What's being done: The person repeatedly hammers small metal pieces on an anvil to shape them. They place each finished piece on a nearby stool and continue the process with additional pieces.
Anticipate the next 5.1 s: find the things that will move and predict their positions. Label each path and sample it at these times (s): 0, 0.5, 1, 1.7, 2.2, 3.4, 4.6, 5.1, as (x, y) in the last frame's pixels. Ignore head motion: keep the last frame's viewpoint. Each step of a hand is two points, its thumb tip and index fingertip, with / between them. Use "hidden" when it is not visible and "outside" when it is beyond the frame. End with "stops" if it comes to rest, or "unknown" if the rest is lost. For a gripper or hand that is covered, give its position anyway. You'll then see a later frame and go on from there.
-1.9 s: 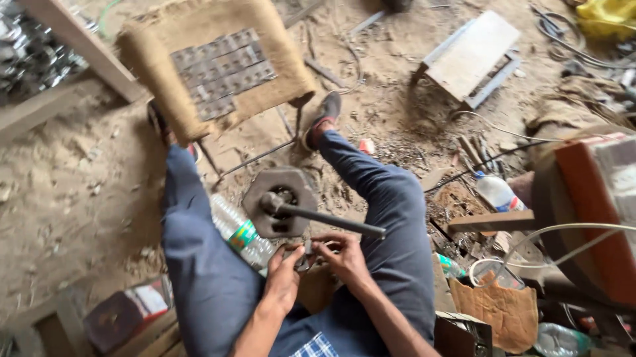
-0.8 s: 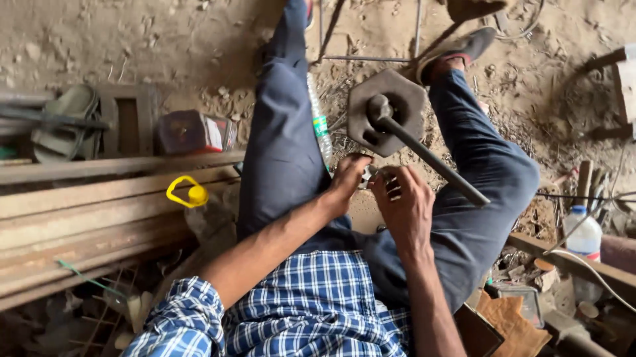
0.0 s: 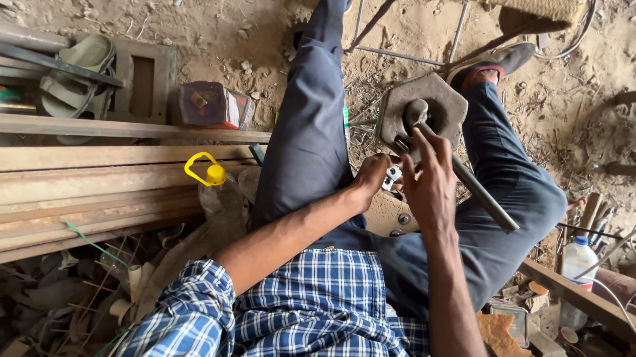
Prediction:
small metal hinge with pin: (392, 178) (401, 187) (390, 182) (391, 180) (401, 179) (387, 176) (404, 143) (395, 144)
left hand: (387, 158)/(399, 165) (399, 176)/(405, 181) (392, 163)/(402, 172) (390, 161)/(400, 170) (401, 161)/(407, 173) (382, 150)/(393, 155) (409, 154)/(398, 133) (401, 150)/(407, 138)
right hand: (405, 158)/(417, 135) (402, 197)/(412, 178) (420, 185)/(420, 177) (412, 155)/(413, 146) (411, 183)/(418, 173) (405, 155)/(404, 139) (427, 185)/(429, 182) (425, 182)/(427, 176)

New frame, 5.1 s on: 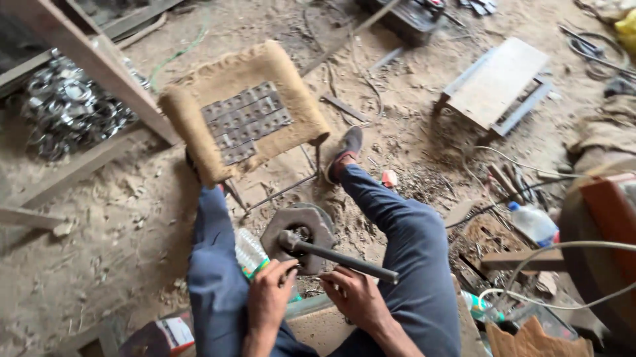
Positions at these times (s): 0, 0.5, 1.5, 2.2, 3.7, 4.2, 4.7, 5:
right hand: (324, 285)/(322, 278) (331, 281)/(330, 274) (308, 261)/(307, 263) (300, 278)/(296, 271) (306, 261)/(303, 255) (302, 265)/(300, 260) (316, 262)/(313, 254) (310, 263)/(308, 262)

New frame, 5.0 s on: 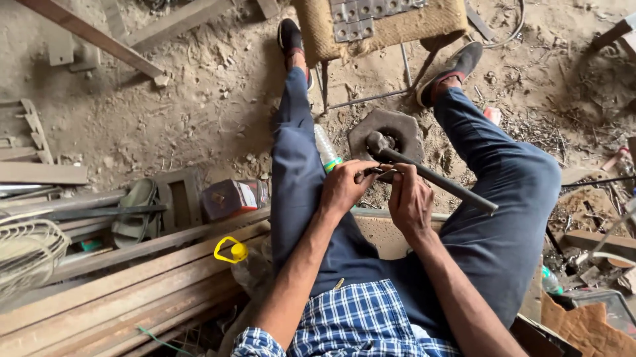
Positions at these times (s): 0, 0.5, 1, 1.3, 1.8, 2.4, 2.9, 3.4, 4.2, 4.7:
small metal hinge with pin: (372, 172) (359, 163) (377, 167) (380, 167) (382, 169) (381, 166) (360, 157) (360, 156) (372, 171) (379, 166)
small metal hinge leaf: (389, 173) (381, 173) hidden hidden hidden hidden (377, 168) (411, 200) (484, 268) hidden
left hand: (378, 173)/(379, 158) (346, 155)/(356, 152) (375, 168)/(380, 158) (375, 170)/(384, 159) (380, 167)/(386, 159) (381, 169)/(385, 160) (356, 150)/(361, 144) (356, 149)/(360, 143) (372, 171)/(373, 170) (381, 173)/(388, 158)
right hand: (398, 170)/(396, 168) (394, 173)/(392, 171) (395, 177)/(394, 168) (397, 174)/(395, 168) (400, 170)/(398, 166) (401, 171)/(402, 166) (388, 169)/(389, 165) (389, 173)/(384, 163) (480, 275)/(477, 263) outside

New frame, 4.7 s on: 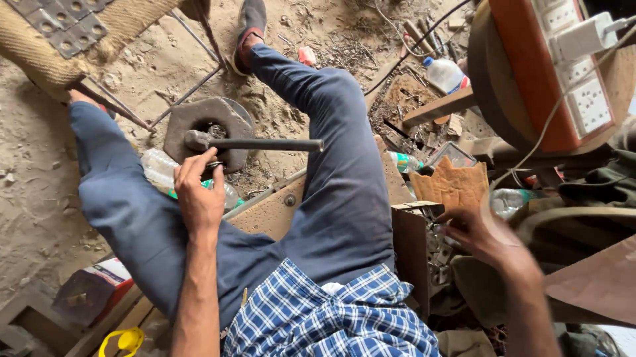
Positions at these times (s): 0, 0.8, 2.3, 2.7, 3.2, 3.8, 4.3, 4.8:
ball-peen hammer: (248, 144) (248, 144) (248, 146) (250, 147) (253, 149) (249, 149) (232, 149) (217, 155)
small metal hinge with pin: (212, 164) (210, 165) (213, 161) (194, 160) (165, 146) (177, 142) stops
left hand: (219, 168)/(214, 150) (219, 165)/(220, 156) (217, 166)/(214, 153) (190, 160)/(189, 153) (165, 141)/(155, 138) (187, 146)/(164, 132) (164, 155)/(169, 141) (166, 156)/(172, 139)
right hand: (439, 232)/(441, 220) (452, 227)/(463, 232) (254, 156)/(243, 133) (253, 158)/(245, 135) (253, 157)/(244, 132) (255, 158)/(236, 133) (243, 158)/(217, 140) (232, 167)/(203, 143)

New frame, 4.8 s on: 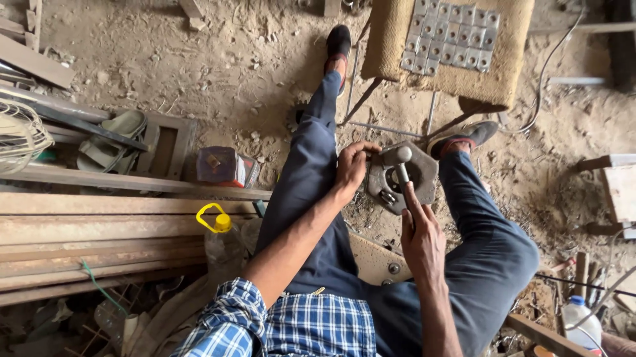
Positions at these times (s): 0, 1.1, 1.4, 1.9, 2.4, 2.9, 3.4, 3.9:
ball-peen hammer: (410, 196) (428, 194) (436, 206) (428, 206) (428, 205) (431, 205) (426, 203) (425, 197)
small metal hinge with pin: (376, 157) (382, 156) (385, 156) stops
left hand: (363, 155)/(379, 152) (385, 158)/(381, 146) (394, 159)/(385, 147) (390, 155)/(394, 147) (398, 159)/(389, 144) (394, 148)/(395, 142) (372, 146)/(385, 144) (362, 145)/(373, 139)
right hand: (406, 211)/(411, 181) (422, 211)/(435, 185) (429, 218)/(443, 195) (423, 218)/(435, 193) (423, 222)/(435, 193) (425, 221)/(435, 195) (420, 216)/(431, 190) (421, 211)/(428, 189)

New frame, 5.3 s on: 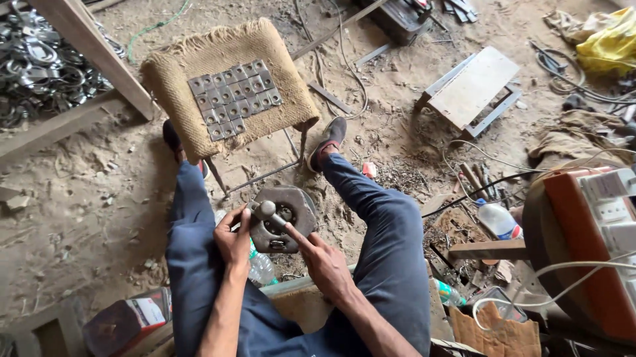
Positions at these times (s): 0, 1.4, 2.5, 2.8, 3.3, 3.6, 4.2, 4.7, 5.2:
ball-peen hammer: (296, 235) (299, 223) (299, 227) (289, 224) (289, 223) (288, 231) (290, 229) (288, 223) (285, 223)
left hand: (247, 211)/(246, 204) (231, 213)/(243, 203) (232, 210)/(245, 201) (232, 210)/(247, 201) (232, 209)/(247, 198) (229, 215)/(246, 207) (236, 209)/(248, 201) (226, 209)/(239, 198) (230, 206)/(248, 198)
right hand: (301, 250)/(288, 223) (300, 235)/(294, 213) (302, 238)/(296, 216) (294, 237)/(283, 215) (302, 240)/(283, 217) (297, 245)/(282, 222) (302, 243)/(280, 223) (293, 235)/(282, 214) (301, 236)/(275, 217)

